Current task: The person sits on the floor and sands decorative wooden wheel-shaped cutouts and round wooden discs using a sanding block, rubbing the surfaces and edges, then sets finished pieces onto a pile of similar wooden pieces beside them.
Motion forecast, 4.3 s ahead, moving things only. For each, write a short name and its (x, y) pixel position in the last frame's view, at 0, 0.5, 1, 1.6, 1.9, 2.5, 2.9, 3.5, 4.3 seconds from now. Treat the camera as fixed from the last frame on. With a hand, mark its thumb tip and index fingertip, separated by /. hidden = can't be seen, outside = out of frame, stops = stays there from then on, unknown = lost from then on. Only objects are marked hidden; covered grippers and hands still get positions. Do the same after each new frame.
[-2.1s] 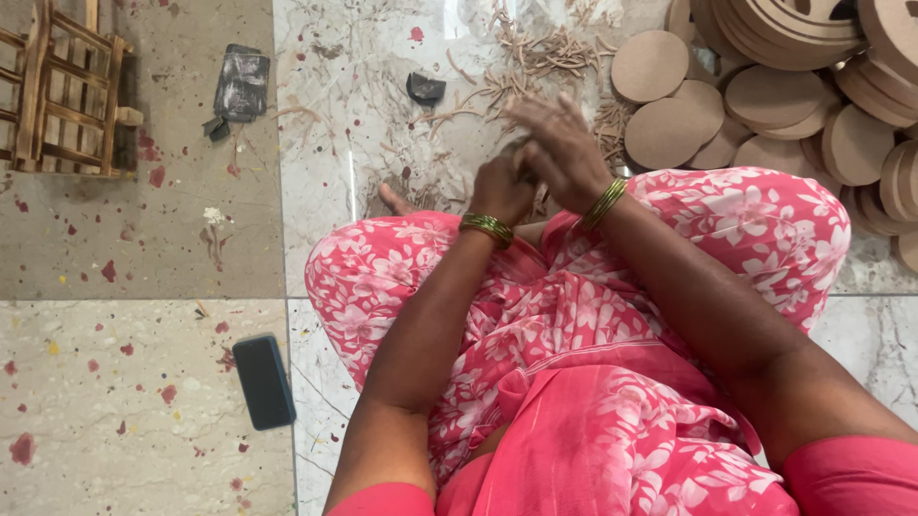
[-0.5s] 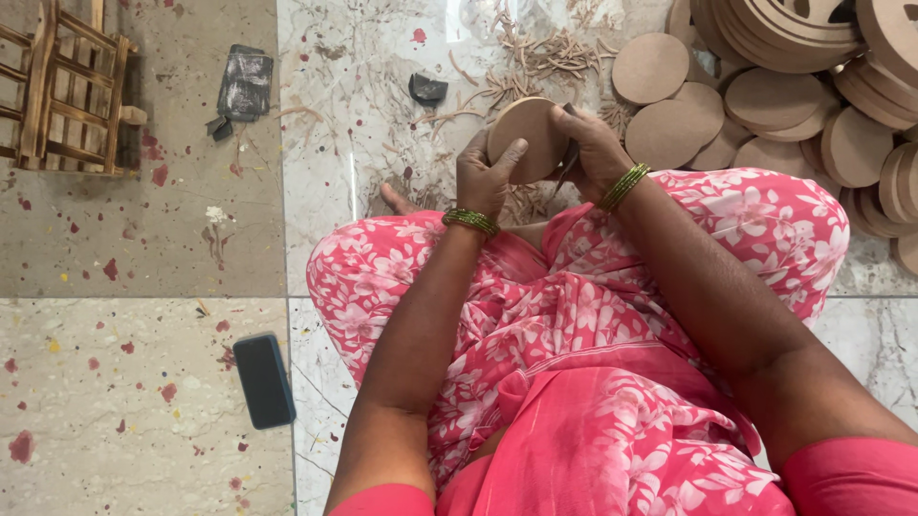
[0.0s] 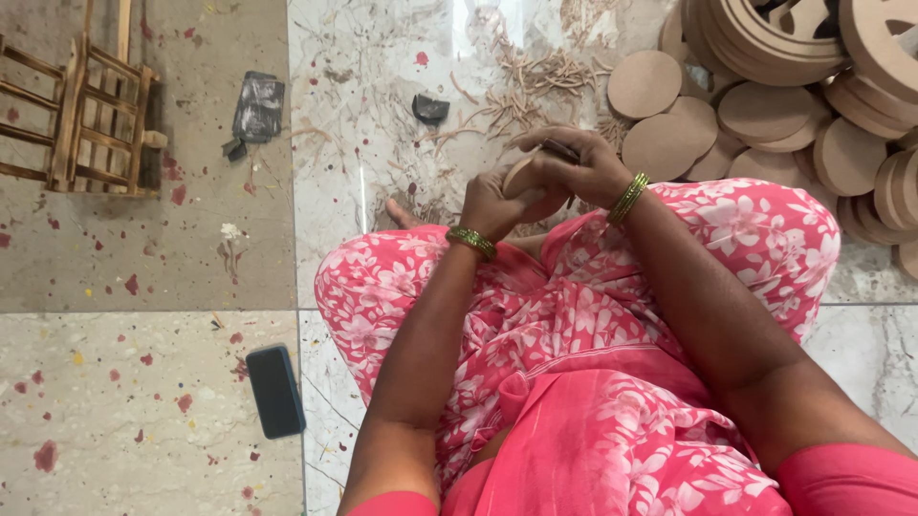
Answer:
small round wooden disc: (534, 182) (525, 182) (544, 182) (532, 188) (526, 190) (514, 196) (510, 201) (505, 209) (513, 199)
dark folded sandpaper piece: (561, 151) (579, 200) (592, 199) (532, 185) hidden hidden hidden hidden (532, 148)
left hand: (541, 189)/(534, 175) (526, 190)/(510, 175) (563, 225)/(544, 161) (552, 202)/(548, 197) (544, 199)/(542, 181) (523, 192)/(520, 180) (523, 199)/(515, 184) (523, 201)/(520, 194) (529, 194)/(519, 175)
right hand: (539, 157)/(524, 145) (575, 159)/(557, 153) (576, 170)/(569, 167) (530, 183)/(516, 162) (520, 183)/(505, 169) (503, 156)/(492, 152) (484, 199)/(470, 193) (491, 172)/(480, 165) (510, 161)/(499, 146)

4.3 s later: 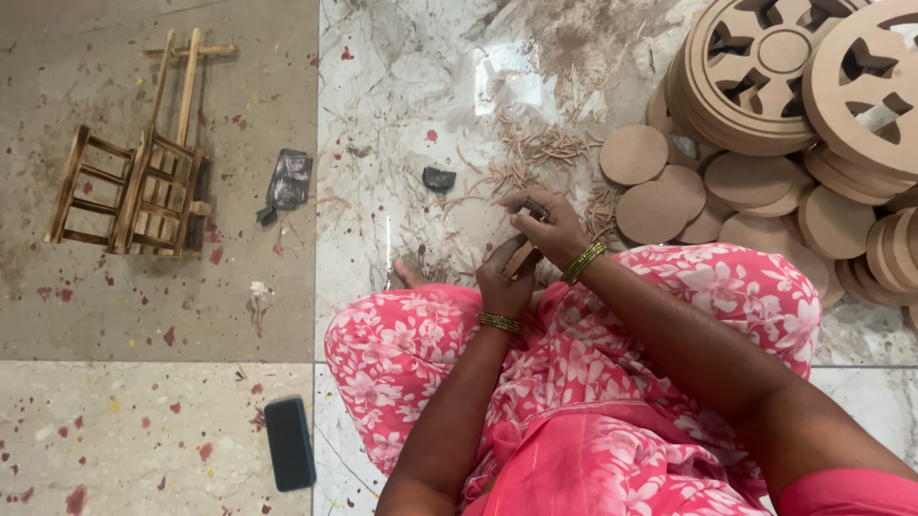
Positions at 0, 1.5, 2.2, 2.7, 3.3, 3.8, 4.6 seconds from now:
small round wooden disc: (519, 257) (525, 262) (525, 249) (524, 240) hidden hidden (527, 236)
dark folded sandpaper piece: (536, 209) hidden hidden (544, 237) hidden hidden (546, 231)
right hand: (515, 221)/(505, 207) (505, 227)/(497, 217) (495, 254)/(490, 245) (533, 192)/(522, 203) (498, 246)/(487, 230) (502, 234)/(493, 214) (541, 191)/(525, 204)

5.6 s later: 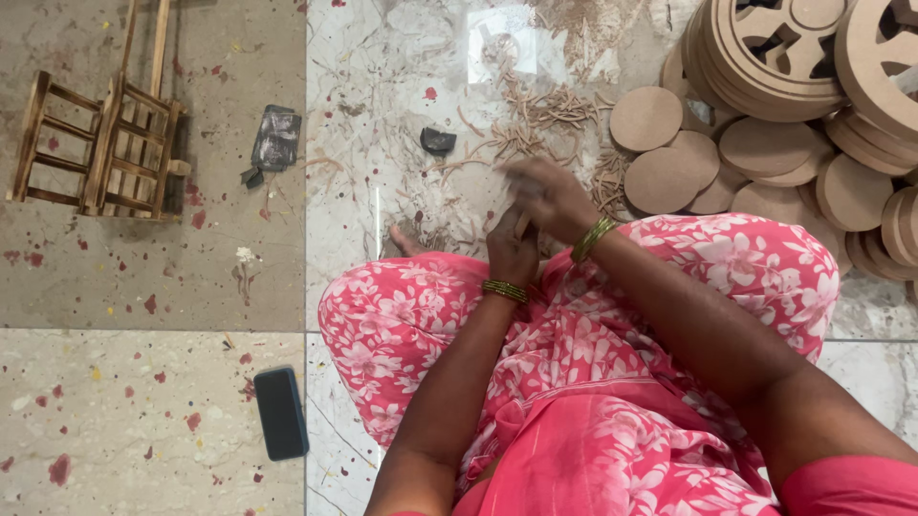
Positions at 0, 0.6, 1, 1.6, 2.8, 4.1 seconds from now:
small round wooden disc: (522, 221) (539, 209) (526, 222) hidden (529, 218) (517, 218)
dark folded sandpaper piece: (525, 186) (557, 205) (533, 180) (504, 225) (543, 176) (549, 159)
left hand: (534, 222)/(535, 210) (545, 219)/(540, 191) (542, 218)/(537, 197) (531, 218)/(526, 200) (504, 196)/(500, 184) (492, 201)/(494, 182)
right hand: (517, 189)/(505, 165) (542, 157)/(524, 169) (519, 186)/(513, 162) (502, 228)/(487, 202) (529, 197)/(521, 180) (531, 170)/(523, 158)

